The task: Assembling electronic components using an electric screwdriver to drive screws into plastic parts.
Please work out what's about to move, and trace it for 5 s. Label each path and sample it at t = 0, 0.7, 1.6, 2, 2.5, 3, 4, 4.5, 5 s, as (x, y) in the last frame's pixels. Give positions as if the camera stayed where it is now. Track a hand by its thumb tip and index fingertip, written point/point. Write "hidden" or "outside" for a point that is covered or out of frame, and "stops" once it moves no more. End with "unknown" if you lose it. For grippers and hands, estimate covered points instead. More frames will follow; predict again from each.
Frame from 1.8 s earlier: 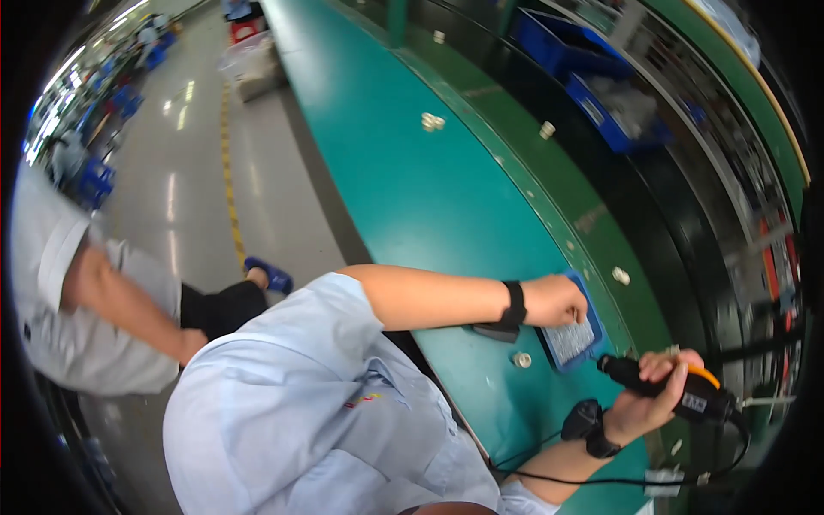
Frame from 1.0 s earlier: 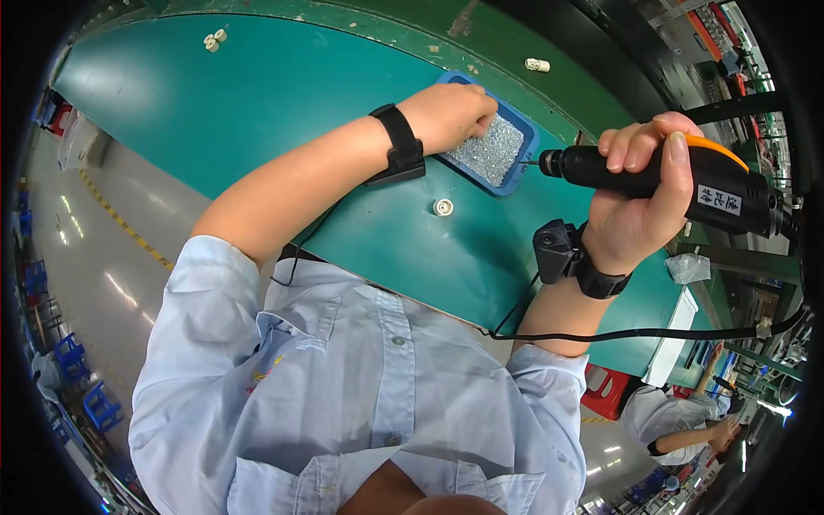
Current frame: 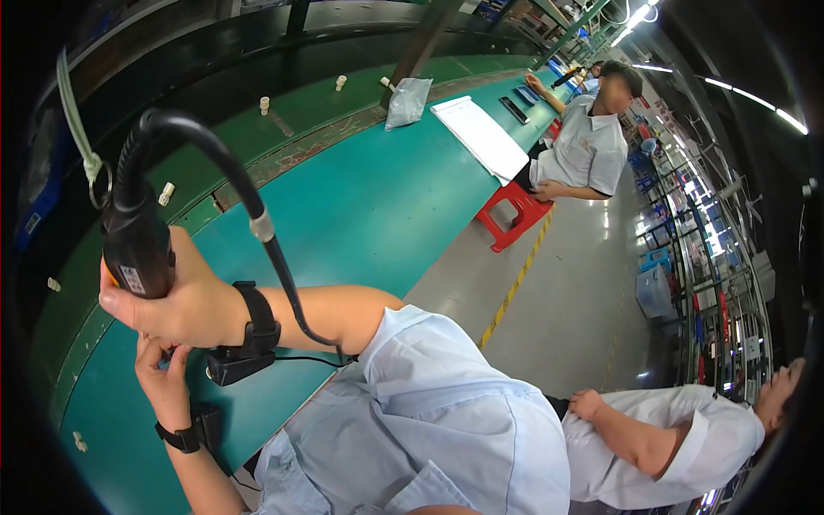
black and orange electric screwdriver: (136, 245) (139, 251) (178, 344) (182, 328) (158, 348) (220, 334) (234, 215) (250, 232) (258, 208)
small cream cylindrical plastic part: (212, 377) (212, 377) (213, 367) (222, 356) (222, 356) (155, 349) (79, 259) stops
left hand: (184, 345)/(176, 348) (185, 354)/(173, 356) (232, 371)/(218, 355) (233, 367)/(223, 347) (233, 365)/(221, 347) (165, 355)/(154, 336) unknown
right hand: (109, 305)/(114, 291) (110, 322)/(119, 307) (161, 332)/(151, 315) (159, 330)/(152, 312) (143, 352)/(143, 341) (217, 324)/(193, 301) (187, 250)/(193, 242) (209, 254)/(213, 237) (208, 242)/(214, 228)

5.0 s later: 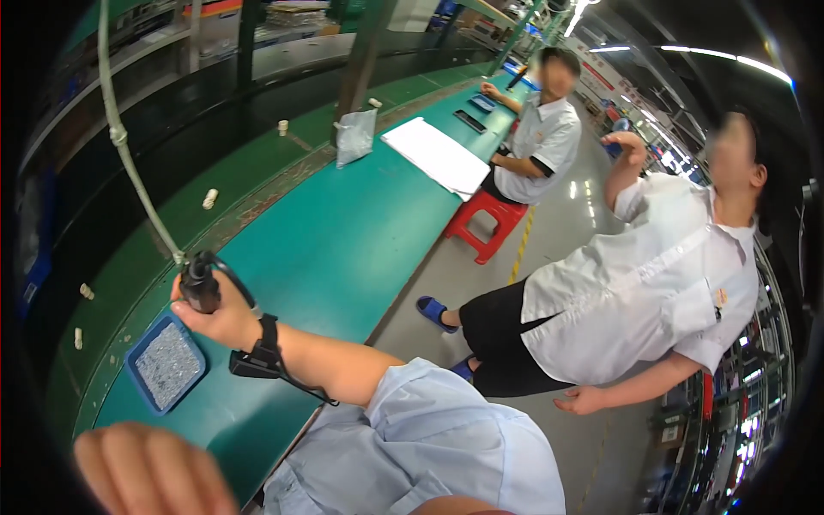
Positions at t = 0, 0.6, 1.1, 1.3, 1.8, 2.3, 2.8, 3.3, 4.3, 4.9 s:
black and orange electric screwdriver: (200, 283) (204, 287) (211, 294) (213, 297) (206, 296) (205, 304) (207, 292) (137, 271) (119, 312) hidden
small cream cylindrical plastic part: hidden hidden hidden hidden hidden hidden (155, 422) (194, 427) (188, 437) (188, 437)
right hand: (168, 320)/(169, 308) (176, 309)/(175, 294) (187, 304)/(185, 291) (190, 299)/(188, 285) (188, 291)/(187, 283) (194, 301)/(199, 285) (181, 307)/(181, 292) (112, 250)/(101, 255) (100, 309)/(95, 307) unknown

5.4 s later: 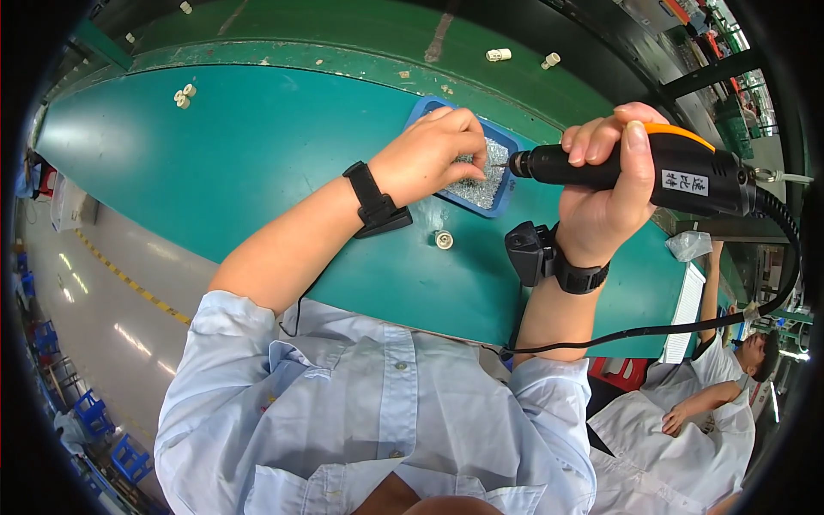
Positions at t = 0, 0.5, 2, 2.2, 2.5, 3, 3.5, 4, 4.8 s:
black and orange electric screwdriver: hidden (636, 164) hidden (649, 187) (641, 197) (589, 243) (568, 234) (569, 228) (711, 213)
small cream cylindrical plastic part: (443, 239) (443, 239) (443, 239) (443, 239) (443, 239) (449, 235) (453, 237) (456, 237) (457, 230)
left hand: (479, 173)/(478, 161) (470, 175)/(469, 164) (484, 177)/(485, 167) (487, 187)/(488, 172) (470, 220)/(478, 194) (451, 255)/(457, 234) (457, 254)/(460, 237) (460, 254)/(462, 238) (448, 234)/(476, 223)

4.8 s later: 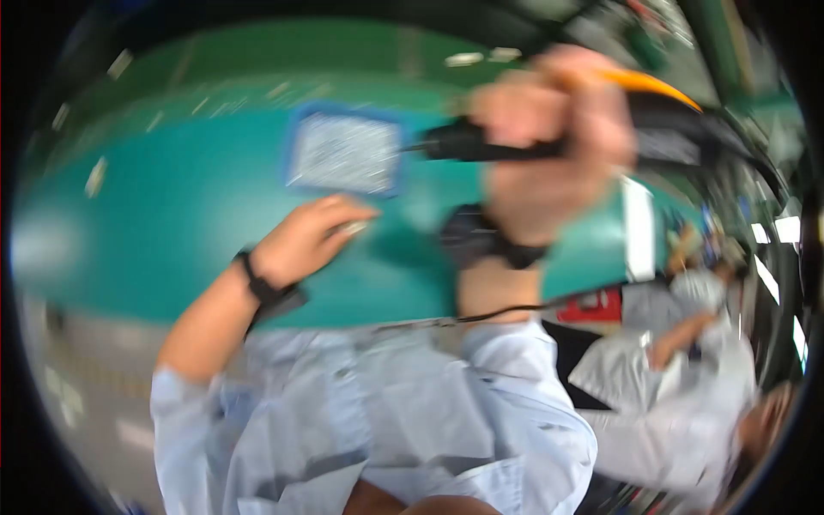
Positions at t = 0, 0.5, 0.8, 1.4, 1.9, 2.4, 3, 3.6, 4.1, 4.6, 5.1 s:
black and orange electric screwdriver: (592, 129) (530, 69) (545, 66) (575, 108) (539, 104) (442, 49) (395, 35) (443, 50) (497, 66) (516, 114) (450, 163)
small cream cylindrical plastic part: (355, 228) (329, 218) (331, 218) (333, 222) (333, 222) (333, 222) (333, 222) (333, 222) (333, 222) (333, 222) (335, 213)
left hand: (353, 234)/(375, 215) (319, 228)/(329, 212) (321, 227)/(330, 211) (319, 180)/(322, 166) (318, 157)/(322, 150) (293, 148)/(294, 145) (301, 151)/(305, 150) (307, 164)/(308, 161) (314, 170)/(305, 172) (337, 210)/(331, 175) (345, 231)/(337, 205)
right hand: (565, 99)/(523, 74) (485, 65)/(491, 75) (506, 60)/(514, 69) (520, 76)/(521, 73) (480, 76)/(480, 68) (393, 81)/(414, 66) (348, 96)/(369, 69) (384, 88)/(396, 75) (450, 71)/(445, 81) (471, 92)/(431, 71) (464, 128)/(409, 114)

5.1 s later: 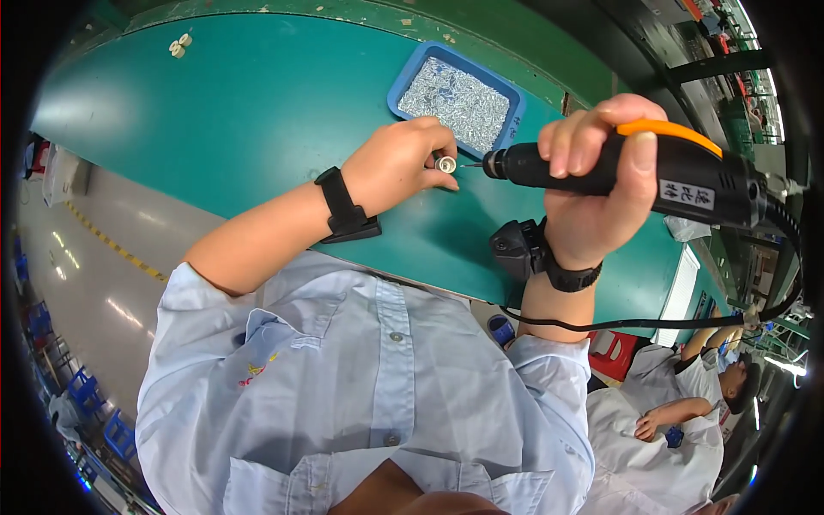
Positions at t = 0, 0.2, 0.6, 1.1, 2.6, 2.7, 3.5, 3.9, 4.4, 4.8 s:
black and orange electric screwdriver: (631, 170) (629, 160) (653, 155) (651, 146) (721, 142) (718, 139) (695, 132) (621, 155) hidden hidden
small cream cylindrical plastic part: (445, 164) (446, 171) (448, 174) (447, 178) (448, 84) (437, 67) outside outside stops
left hand: (448, 186)/(450, 157) (449, 189)/(457, 167) (447, 190)/(457, 167) (446, 193)/(454, 173) (457, 92)/(467, 71) (447, 71)/(456, 50) outside (319, 50)/(305, 20) (285, 107)/(270, 83) (282, 105)/(269, 87)
right hand: (657, 146)/(609, 106) (618, 124)/(578, 97) (556, 113)/(542, 96) (529, 117)/(525, 105) (697, 196)/(684, 124) (697, 196)/(684, 124) (673, 193)/(663, 139) (621, 155)/(631, 114) (578, 212)/(604, 208) (566, 229)/(579, 222)

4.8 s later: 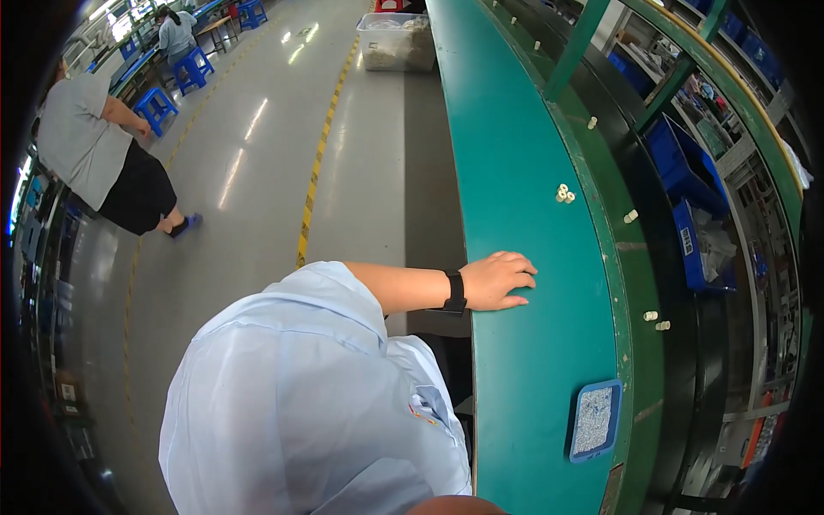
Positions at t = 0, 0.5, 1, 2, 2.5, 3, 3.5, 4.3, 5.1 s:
left hand: (524, 304)/(532, 287) (527, 303)/(532, 290) (528, 301)/(533, 291) (513, 268)/(522, 259) (516, 256)/(524, 245) (516, 255)/(523, 244) (517, 252)/(525, 242) (516, 252)/(525, 246) (525, 247)/(534, 237)
right hand: outside (513, 473)/(520, 464) (482, 401)/(479, 386) (408, 472)/(434, 474) (415, 471)/(426, 469) (409, 468)/(421, 465) (416, 465)/(425, 465) (420, 471)/(418, 469) outside

